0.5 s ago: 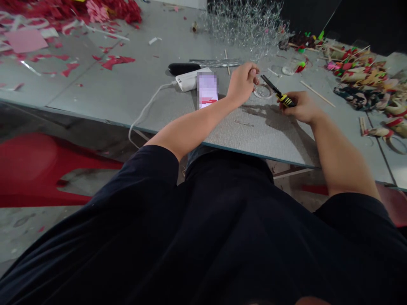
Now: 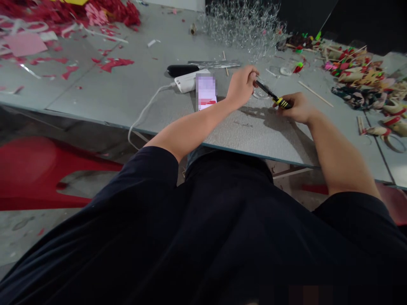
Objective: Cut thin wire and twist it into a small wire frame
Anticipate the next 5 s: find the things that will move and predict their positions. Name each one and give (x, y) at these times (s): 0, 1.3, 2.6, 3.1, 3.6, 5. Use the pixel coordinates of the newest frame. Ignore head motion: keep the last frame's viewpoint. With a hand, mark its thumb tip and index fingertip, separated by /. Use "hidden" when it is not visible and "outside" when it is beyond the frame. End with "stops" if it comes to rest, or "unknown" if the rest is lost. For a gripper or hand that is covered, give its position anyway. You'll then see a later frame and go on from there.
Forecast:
thin silver wire piece: (257, 83) (256, 81) (260, 79) (260, 78) (258, 79) (269, 99)
left hand: (255, 71)/(259, 79) (252, 69)/(256, 76) (256, 78)/(257, 80) (266, 80)/(258, 79) (257, 71)/(256, 74) (269, 87)/(269, 83)

